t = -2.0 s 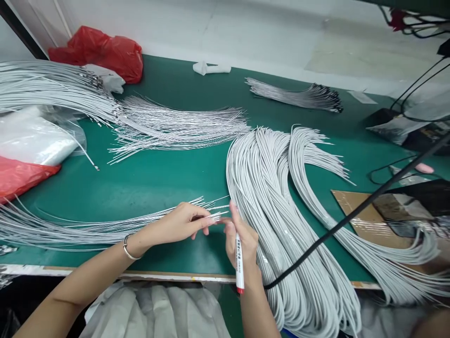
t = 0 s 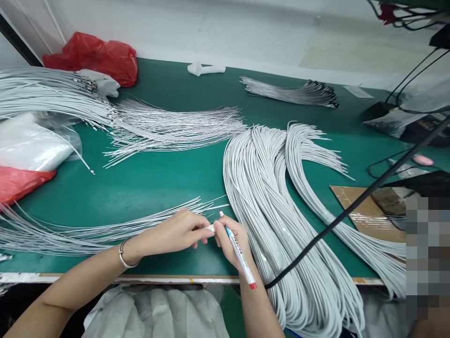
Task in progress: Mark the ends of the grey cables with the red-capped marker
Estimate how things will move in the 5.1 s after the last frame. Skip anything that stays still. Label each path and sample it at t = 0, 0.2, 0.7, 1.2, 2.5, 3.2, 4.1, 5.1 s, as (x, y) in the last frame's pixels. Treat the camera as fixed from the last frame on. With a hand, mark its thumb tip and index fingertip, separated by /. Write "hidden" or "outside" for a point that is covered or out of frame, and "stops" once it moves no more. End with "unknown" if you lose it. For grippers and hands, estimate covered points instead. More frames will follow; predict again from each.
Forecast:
red-capped white marker: (238, 252) (244, 270) (232, 279) (252, 283) (250, 284) (252, 287) (241, 277) (220, 244)
small bunch of thin grey cables: (208, 229) (207, 225) (211, 229) (211, 238) (208, 249) (208, 249) (214, 223) (174, 201)
left hand: (216, 233)/(207, 245) (216, 230)/(207, 242) (221, 233)/(216, 246) (218, 242)/(209, 255) (215, 254)/(203, 263) (220, 255)/(203, 263) (224, 229)/(210, 237) (225, 180)/(210, 186)
right hand: (215, 224)/(214, 238) (226, 229)/(219, 211) (218, 238)/(221, 216) (241, 251)/(238, 220) (227, 252)/(225, 264) (227, 253)/(226, 270) (233, 245)/(230, 231) (205, 210)/(200, 198)

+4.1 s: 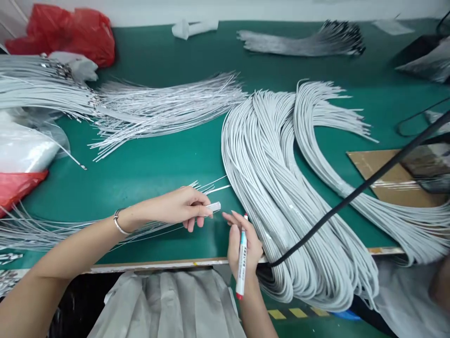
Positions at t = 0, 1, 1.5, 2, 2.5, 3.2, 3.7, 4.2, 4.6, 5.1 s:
red-capped white marker: (242, 260) (214, 231) (217, 231) (199, 234) (265, 222) (243, 233) (232, 238) (251, 265) (249, 261) (211, 232)
small bunch of thin grey cables: (209, 208) (157, 192) (160, 193) (158, 213) (153, 174) (141, 70) hidden hidden hidden hidden
small bunch of thin grey cables: hidden hidden hidden hidden hidden hidden hidden (153, 204) (140, 181) (182, 214)
left hand: (219, 215)/(206, 224) (205, 161)/(191, 170) (206, 157)/(200, 174) (200, 172)/(210, 151) (127, 173)/(138, 186) (174, 72)/(170, 67) (170, 132)/(170, 128) (154, 208)/(154, 205) (139, 184)/(146, 189) (178, 218)/(175, 228)
right hand: (232, 228)/(229, 214) (196, 196)/(189, 184) (185, 201)/(179, 190) (172, 189)/(165, 202) (234, 170)/(217, 180) unknown

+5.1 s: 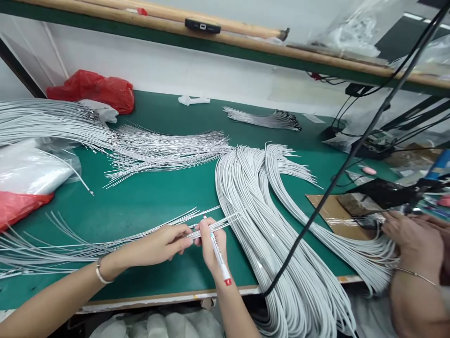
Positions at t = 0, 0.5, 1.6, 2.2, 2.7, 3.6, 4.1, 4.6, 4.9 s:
red-capped white marker: (218, 253) (252, 255) (256, 270) (254, 268) (251, 266) (245, 264) (241, 278) (240, 279) (249, 269)
small bunch of thin grey cables: (193, 236) (198, 232) (216, 248) (218, 249) (217, 248) (211, 248) (213, 238) (216, 236) (215, 253)
left hand: (192, 238)/(186, 250) (199, 234)/(190, 248) (218, 250)/(214, 260) (224, 252)/(217, 260) (225, 250)/(218, 262) (220, 252)/(210, 264) (221, 244)/(212, 256) (225, 241)/(216, 254) (221, 259)/(214, 268)
right hand: (204, 219)/(196, 229) (248, 226)/(250, 202) (225, 238)/(229, 259) (226, 238)/(232, 259) (224, 239)/(226, 257) (217, 238)/(224, 257) (226, 243)/(218, 225) (224, 244)/(219, 230) (219, 245)/(226, 262)

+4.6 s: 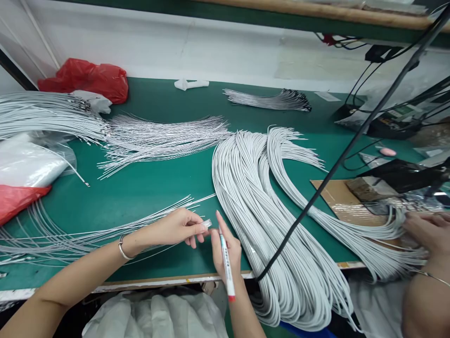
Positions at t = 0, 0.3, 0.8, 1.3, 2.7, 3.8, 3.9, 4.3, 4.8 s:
red-capped white marker: (227, 265) (236, 256) (235, 253) (234, 253) (236, 260) (239, 274) (242, 271) (237, 266) (236, 267)
small bunch of thin grey cables: (204, 224) (203, 240) (204, 235) (201, 236) (203, 241) stops
left hand: (212, 228)/(204, 242) (208, 246)/(201, 255) (208, 238)/(199, 251) (207, 245)/(201, 251) (212, 248)/(203, 255) (209, 247)/(195, 256) stops
right hand: (213, 232)/(208, 218) (207, 233)/(215, 248) (208, 226)/(214, 244) (207, 228)/(214, 247) (210, 232)/(216, 250) (218, 241)/(216, 243) (216, 240)/(214, 248) (214, 239)/(211, 251) (214, 240)/(211, 252)

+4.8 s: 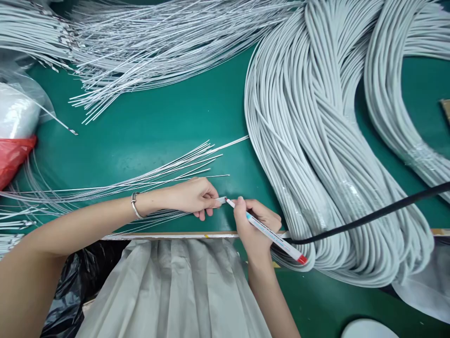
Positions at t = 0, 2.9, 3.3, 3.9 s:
red-capped white marker: (269, 233) (247, 216) (250, 227) (256, 246)
small bunch of thin grey cables: (218, 201) outside hidden hidden
small bunch of thin grey cables: hidden (150, 175) (150, 175) (160, 172)
left hand: (227, 205)/(213, 214) outside (194, 38)/(189, 33) (159, 172)/(156, 178)
right hand: (238, 199)/(232, 212) (231, 209)/(223, 205) unknown

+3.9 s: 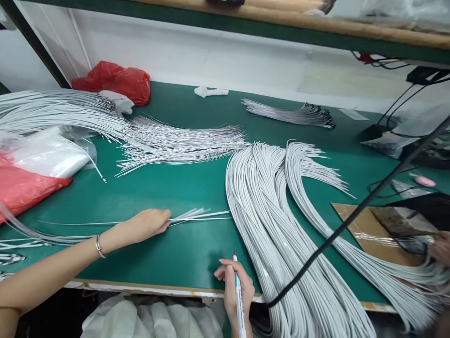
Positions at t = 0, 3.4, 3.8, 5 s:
red-capped white marker: (239, 299) (284, 289) (277, 287) (237, 269)
small bunch of thin grey cables: (169, 221) (202, 223) (205, 229) (227, 231)
left hand: (169, 220)/(164, 226) (194, 225)/(189, 233) (204, 230)/(195, 241) unknown
right hand: (228, 265)/(218, 263) (280, 243)/(310, 223) (271, 241)/(300, 220) (225, 246)/(245, 216)

